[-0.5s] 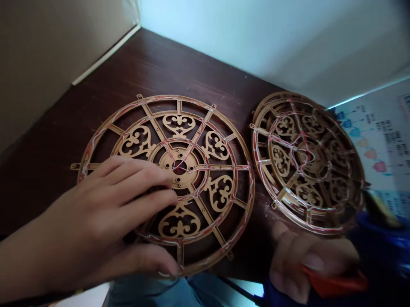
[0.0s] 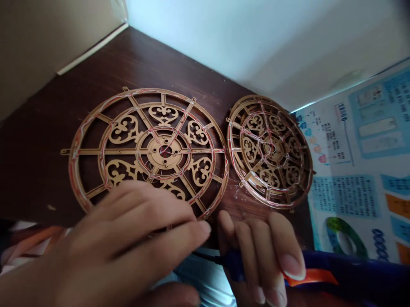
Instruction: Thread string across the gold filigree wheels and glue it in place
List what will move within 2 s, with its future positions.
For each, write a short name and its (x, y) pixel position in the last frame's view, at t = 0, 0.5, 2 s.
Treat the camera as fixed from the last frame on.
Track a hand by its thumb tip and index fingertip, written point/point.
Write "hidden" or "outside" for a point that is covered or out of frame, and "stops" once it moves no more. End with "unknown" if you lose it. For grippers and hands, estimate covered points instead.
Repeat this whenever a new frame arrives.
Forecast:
blue hot glue gun with orange trigger: (356, 278) hidden (289, 251)
left hand: (187, 284)/(206, 234) outside/(238, 246) (189, 261)/(237, 223)
right hand: (308, 285)/(273, 273) outside/(300, 300) unknown

